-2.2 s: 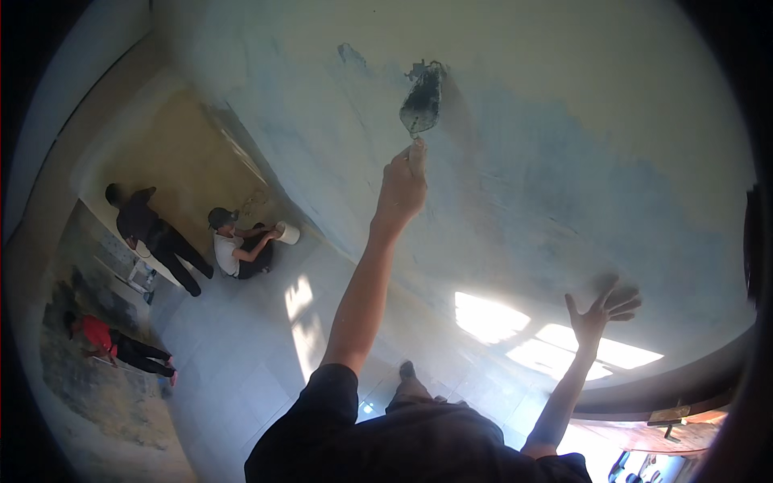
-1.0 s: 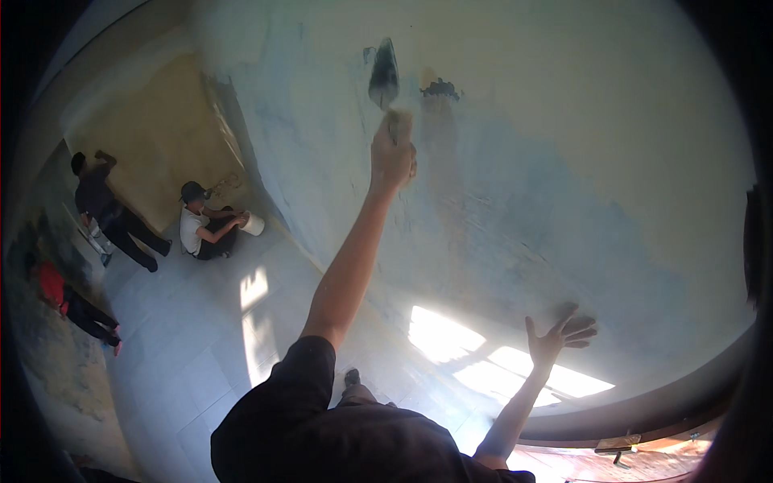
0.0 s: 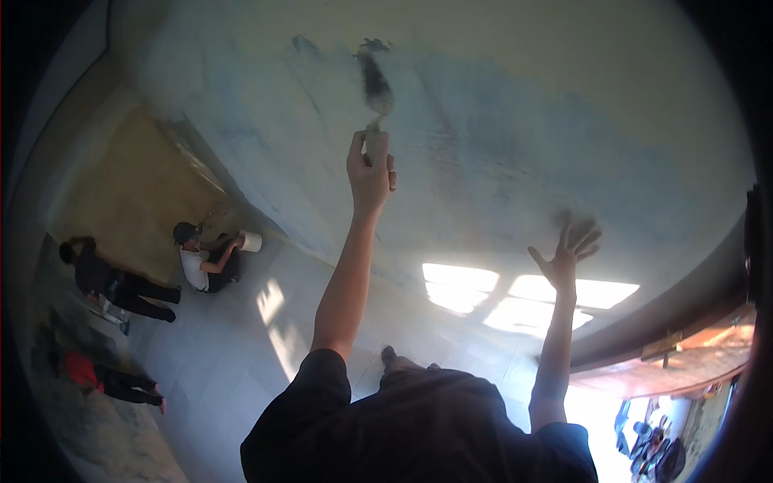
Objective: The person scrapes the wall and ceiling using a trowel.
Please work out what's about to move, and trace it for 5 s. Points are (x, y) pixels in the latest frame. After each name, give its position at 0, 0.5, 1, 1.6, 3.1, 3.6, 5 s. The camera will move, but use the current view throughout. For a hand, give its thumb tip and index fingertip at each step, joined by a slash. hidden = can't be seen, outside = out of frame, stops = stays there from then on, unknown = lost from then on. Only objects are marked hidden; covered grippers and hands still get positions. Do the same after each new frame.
pointed metal trowel: (379, 97) (408, 140) (537, 220) (615, 261) (644, 228) (643, 233) (672, 224)
left hand: (385, 139)/(387, 143) (398, 182)/(406, 175) (512, 257)/(519, 253) (459, 198)/(461, 193) (461, 146)/(432, 123) stops
right hand: (530, 248)/(573, 214) (538, 395)/(552, 387) (549, 339)/(541, 324) (583, 292)/(584, 291) (618, 254)/(624, 259) (617, 260)/(624, 266) (637, 255)/(645, 259)

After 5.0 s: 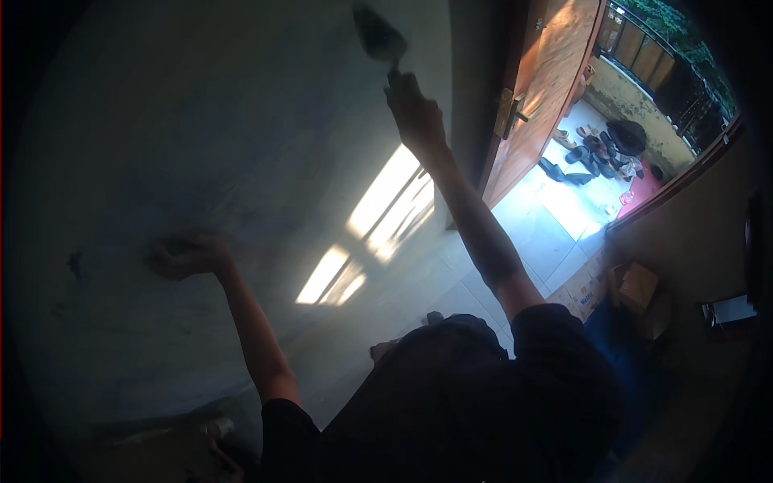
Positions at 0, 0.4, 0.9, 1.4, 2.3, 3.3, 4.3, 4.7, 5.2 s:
pointed metal trowel: (385, 45) (404, 104) (381, 80) (405, 92) (407, 55) (397, 51) (318, 87) (318, 100) (303, 100)
left hand: (182, 231)/(157, 244) (210, 256)/(184, 264) (291, 293)/(277, 287) (344, 342)/(344, 343) (351, 359)/(344, 363) (346, 338)/(335, 338) (355, 350)/(346, 353) stops
right hand: (387, 101)/(398, 93) (406, 145)/(415, 135) (388, 124)/(401, 123) (406, 127)/(412, 134) (411, 96)/(418, 98) (406, 91)/(413, 96) (340, 125)/(360, 124) (334, 137)/(356, 136) (328, 141)/(347, 134)

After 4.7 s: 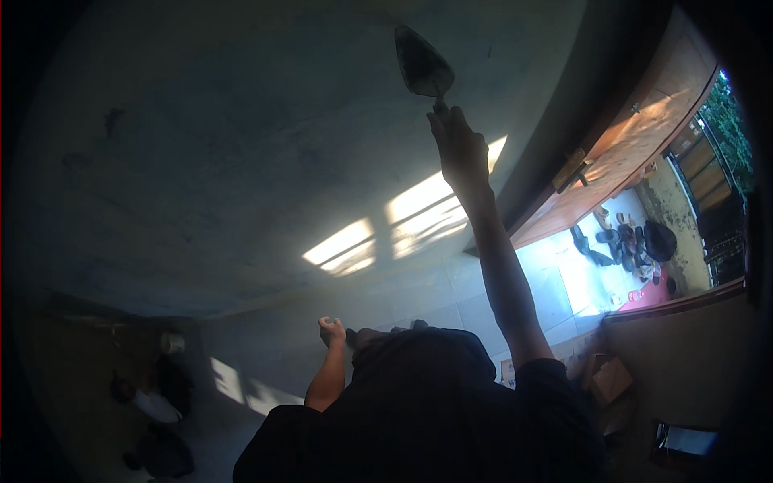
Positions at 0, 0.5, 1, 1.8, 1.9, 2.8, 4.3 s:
pointed metal trowel: (429, 75) (414, 67) (416, 172) (446, 178) (454, 164) (444, 182) (421, 250)
left hand: (337, 317)/(326, 316) (337, 321)/(327, 321) (333, 337)/(324, 337) (324, 333)/(317, 333) (324, 332)/(317, 332) (327, 334)/(320, 334) (418, 288)/(423, 288)
right hand: (429, 115)/(447, 123) (420, 115)/(438, 118) (423, 204)/(426, 214) (446, 201)/(437, 221) (450, 189)/(439, 210) (443, 203)/(433, 218) (438, 279)/(428, 291)

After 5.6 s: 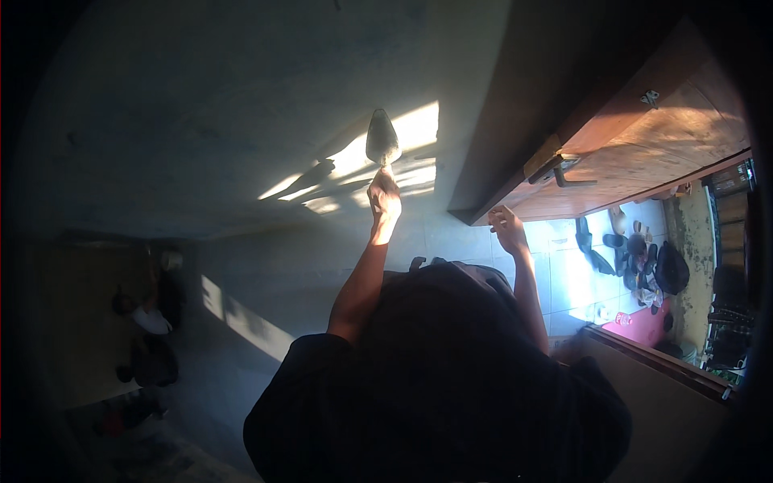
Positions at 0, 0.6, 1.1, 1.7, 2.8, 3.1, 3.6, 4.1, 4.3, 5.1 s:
pointed metal trowel: (383, 146) (388, 133) (408, 126) (409, 132) (425, 136) (421, 129) (421, 135) (422, 123) (427, 131) (420, 134)
left hand: (384, 169)/(397, 179) (387, 158)/(395, 167) (404, 146)/(408, 160) (405, 161)/(410, 170) (419, 164)/(425, 166) (421, 153)/(429, 163) (418, 162)/(422, 169) (423, 152)/(430, 162) (424, 158)/(429, 165) (418, 159)/(427, 169)

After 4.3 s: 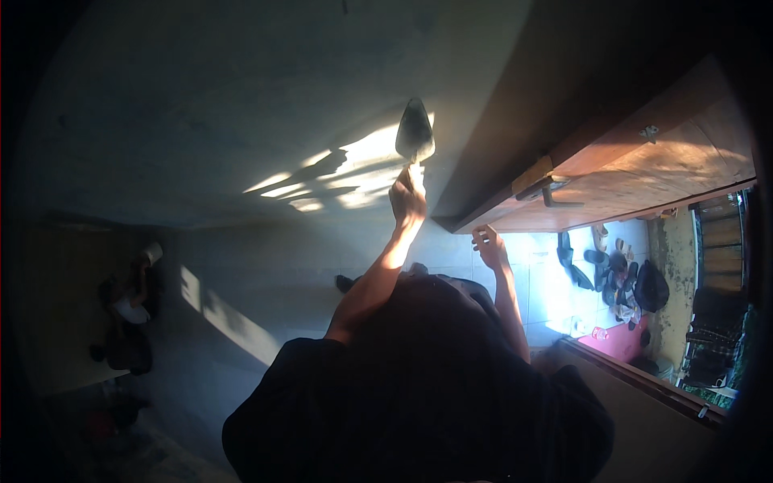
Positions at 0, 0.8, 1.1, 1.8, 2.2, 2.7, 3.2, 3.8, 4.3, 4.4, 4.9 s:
pointed metal trowel: (415, 140) (408, 143) (408, 124) (404, 155) (409, 146) (413, 140) (412, 139) (404, 124) (389, 65) (388, 64) (394, 27)
left hand: (411, 167)/(415, 174) (405, 169)/(412, 179) (407, 156)/(413, 168) (401, 180)/(405, 182) (407, 166)/(415, 177) (410, 164)/(416, 171) (407, 168)/(412, 171) (407, 148)/(417, 159) (392, 107)/(408, 131) (389, 102)/(407, 128) (388, 72)/(399, 112)
right hand: (472, 232)/(474, 230) (471, 235)/(472, 234) (470, 232)/(470, 231) (470, 228)/(471, 227) (473, 233)/(474, 232) (472, 235)/(473, 234) (471, 237)/(472, 237) (475, 237)/(477, 236) (462, 232)/(463, 231) stops

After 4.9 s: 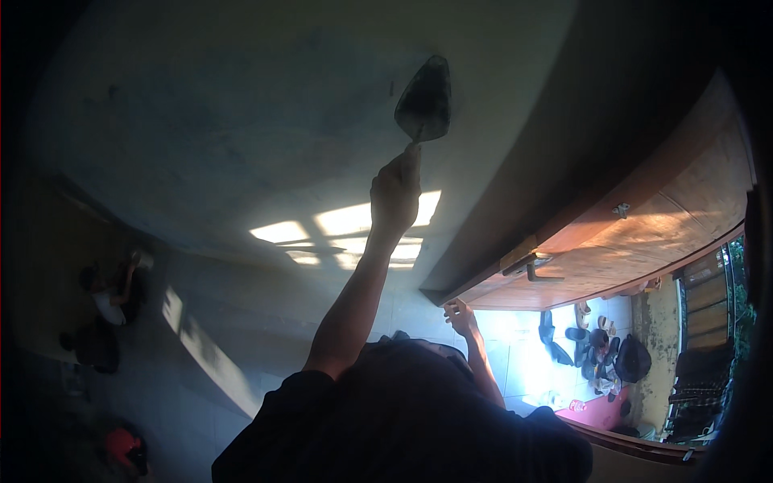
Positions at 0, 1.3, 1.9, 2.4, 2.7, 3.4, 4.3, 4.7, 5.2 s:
pointed metal trowel: (423, 112) (419, 114) (426, 116) (432, 112) (427, 115) (426, 153) (425, 112) (428, 146) (428, 195)
left hand: (411, 150)/(414, 186) (404, 155)/(402, 174) (399, 167)/(396, 162) (415, 146)/(404, 188) (410, 158)/(410, 170) (417, 183)/(419, 213) (415, 154)/(416, 190) (421, 179)/(430, 216) (404, 227)/(405, 224)
right hand: (445, 305)/(446, 304) (446, 306)/(448, 306) (445, 307)/(445, 306) (445, 304)/(445, 304) (445, 305)/(445, 305) (446, 307)/(447, 306) (445, 307)/(446, 305) (439, 285)/(429, 288) (426, 235)/(417, 252)

